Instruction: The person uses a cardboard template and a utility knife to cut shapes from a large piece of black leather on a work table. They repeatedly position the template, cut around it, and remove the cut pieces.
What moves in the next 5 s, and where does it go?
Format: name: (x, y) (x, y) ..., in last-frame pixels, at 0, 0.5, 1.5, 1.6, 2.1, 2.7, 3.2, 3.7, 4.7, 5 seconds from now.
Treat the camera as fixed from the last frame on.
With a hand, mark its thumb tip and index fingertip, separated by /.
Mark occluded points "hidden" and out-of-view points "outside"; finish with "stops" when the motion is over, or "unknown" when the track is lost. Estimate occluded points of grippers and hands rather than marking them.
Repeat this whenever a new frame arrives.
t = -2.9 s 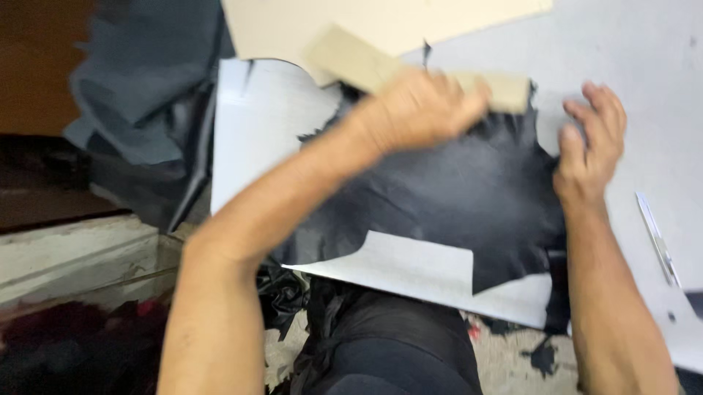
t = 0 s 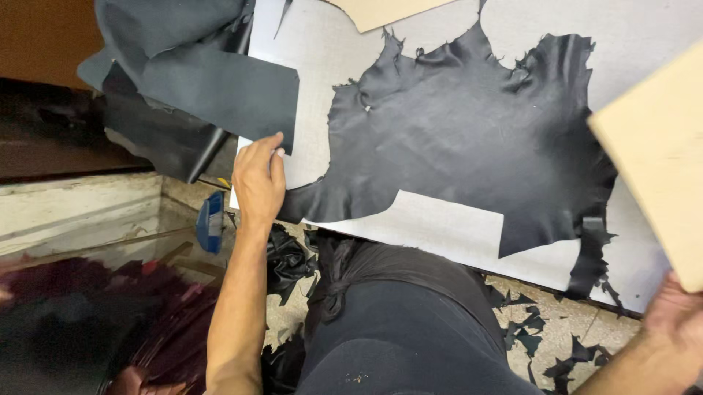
tan cardboard template with a hole and notch: (672, 159) (504, 164) (420, 176) (421, 164) (427, 158) (431, 153) (429, 153) (410, 155) (417, 152) (416, 152)
left hand: (277, 155)/(279, 138) (287, 175)/(293, 161) (334, 192)/(341, 161) (337, 192)/(342, 161) (344, 191)/(342, 158) (344, 181)/(344, 157) (352, 174)/(348, 127) (351, 180)/(343, 130) stops
right hand: (702, 278)/outside (582, 207)/(583, 189) (484, 219)/(487, 236) (495, 200)/(501, 214) (486, 213)/(498, 196) (488, 207)/(502, 195) (490, 204)/(504, 191) (451, 227)/(461, 212) (493, 193)/(498, 184) (482, 212)/(485, 202)

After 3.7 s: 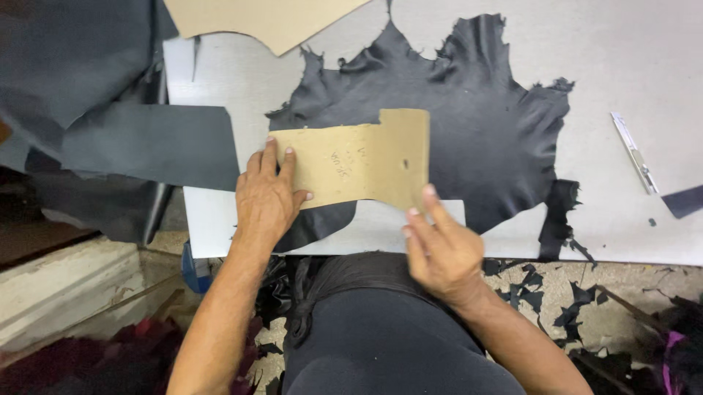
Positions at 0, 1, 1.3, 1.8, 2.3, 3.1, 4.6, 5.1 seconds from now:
tan cardboard template with a hole and notch: (357, 162) (366, 157) (364, 158) (355, 162) (378, 163) (410, 151) (399, 155) (410, 151)
left hand: (310, 198)/(288, 151) (308, 195)/(285, 148) (306, 194)/(285, 146) (303, 193)/(283, 146) (310, 191)/(298, 145) (333, 182)/(320, 143) (327, 185)/(315, 144) (338, 194)/(321, 165)
right hand: (411, 225)/(416, 208) (447, 178)/(450, 169) (438, 202)/(438, 191) (374, 235)/(374, 221) (447, 208)/(450, 193) (480, 193)/(480, 185) (476, 195)/(476, 186) (481, 194)/(486, 185)

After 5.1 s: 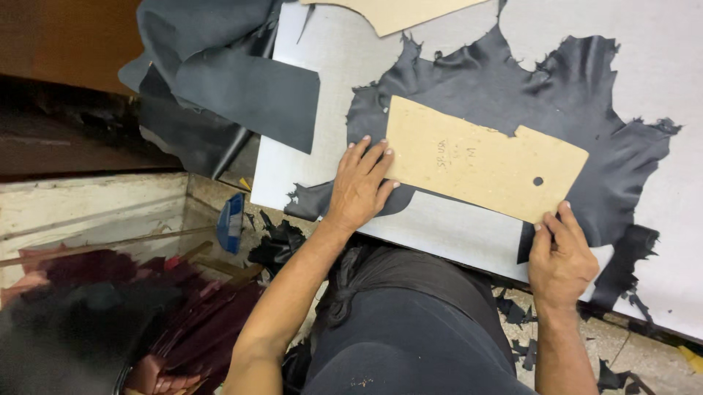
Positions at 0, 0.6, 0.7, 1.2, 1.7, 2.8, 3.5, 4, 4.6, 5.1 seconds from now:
silver utility knife: outside outside outside outside (642, 164) (398, 129) (424, 65) (422, 100) (550, 144) (526, 187)
left hand: (395, 184)/(388, 153) (398, 184)/(392, 155) (396, 184)/(391, 155) (411, 183)/(405, 152) (527, 211)/(544, 166) (507, 180)/(476, 145) (496, 176)/(445, 128) (489, 175)/(424, 115) (489, 190)/(418, 127) (431, 145)/(442, 124)
right hand: (542, 223)/(549, 215) (550, 226)/(553, 216) (550, 225)/(554, 215) (701, 228)/outside (645, 184)/(646, 163) (426, 155)/(402, 156) (476, 64)/(441, 60) (433, 127)/(425, 102) (578, 175)/(549, 146) (541, 207)/(530, 186)

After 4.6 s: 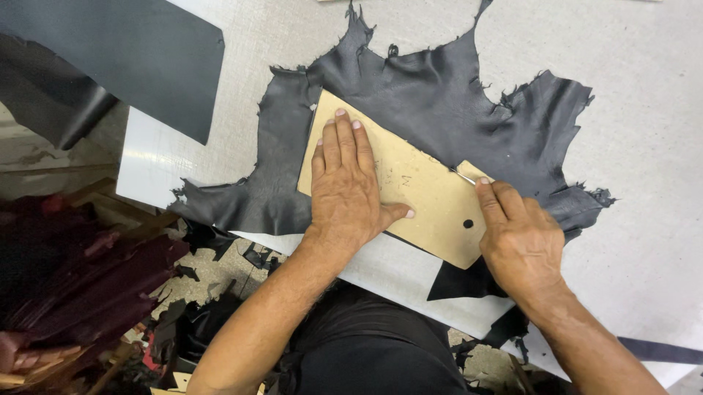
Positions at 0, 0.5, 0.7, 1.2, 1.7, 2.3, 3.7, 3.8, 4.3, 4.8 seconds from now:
silver utility knife: (483, 188) (451, 235) (359, 225) (332, 207) (471, 280) (469, 285) (436, 290) stops
left hand: (415, 212)/(351, 124) (363, 149)/(380, 124) (350, 139)/(391, 128) (351, 147)/(400, 140) (309, 155)/(382, 142) (447, 239)/(458, 196) (450, 237)/(487, 200) (450, 240)/(488, 201) (449, 241)/(488, 201) (451, 234)/(490, 202)
right hand: (501, 217)/(483, 181) (458, 248)/(453, 226) (377, 242)/(366, 217) (351, 233)/(341, 202) (482, 302)/(471, 273) (474, 306)/(471, 276) (422, 298)/(441, 283) (423, 298)/(441, 282) (423, 295)/(441, 279) (420, 296)/(437, 279)

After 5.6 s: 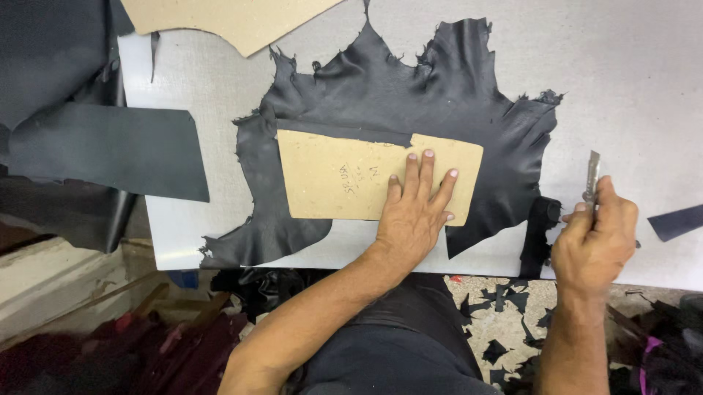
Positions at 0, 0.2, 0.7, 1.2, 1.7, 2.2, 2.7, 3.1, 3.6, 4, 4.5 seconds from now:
tan cardboard template with a hole and notch: (379, 179) (379, 181) (377, 181) (377, 181) (377, 181) (377, 181) (377, 181) (377, 181) (377, 181) (377, 181) (361, 185)
silver utility knife: (591, 188) (571, 167) (449, 139) (437, 139) (485, 146) (488, 144) (455, 145) (493, 151) (495, 150) (499, 149) (529, 158)
left hand: (450, 211)/(454, 167) (451, 215)/(452, 172) (450, 217)/(450, 174) (451, 217)/(450, 173) (454, 217)/(453, 172) (452, 218)/(453, 172) (451, 218)/(451, 172) (451, 219)/(451, 174) (437, 213)/(448, 172) (426, 207)/(446, 168) (432, 217)/(437, 168)
right hand: (587, 203)/(600, 183) (577, 188)/(578, 161) (469, 148)/(453, 132) (461, 153)/(438, 132) (511, 166)/(489, 140) (510, 156)/(491, 137) (477, 167)/(461, 140) (521, 165)/(498, 145) (521, 168)/(497, 143) (527, 166)/(502, 143) (541, 178)/(538, 146)

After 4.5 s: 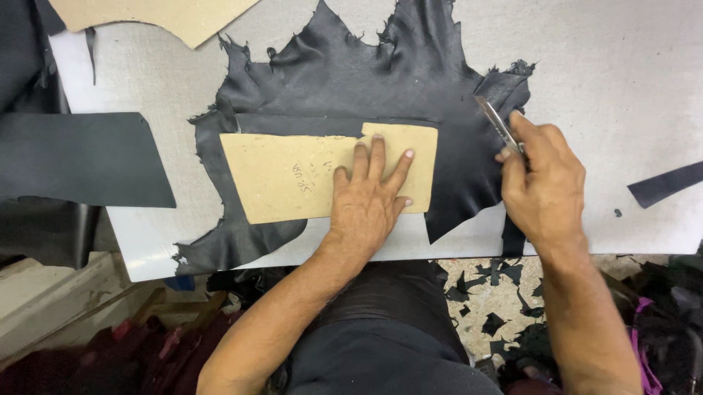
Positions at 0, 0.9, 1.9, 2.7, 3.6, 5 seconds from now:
tan cardboard template with a hole and notch: (332, 174) (327, 168) (322, 166) (311, 157) (330, 164) (216, 84)
silver utility knife: (503, 131) (464, 199) (448, 215) (426, 216) (466, 200) (442, 193)
left hand: (411, 201)/(412, 150) (398, 200)/(402, 151) (394, 206)/(396, 149) (389, 197)/(384, 142) (403, 204)/(399, 148) (184, 112)/(193, 96)
right hand: (516, 151)/(511, 118) (461, 208)/(469, 189) (444, 216)/(451, 207) (426, 238)/(421, 215) (464, 212)/(475, 190) (425, 194)/(441, 190)

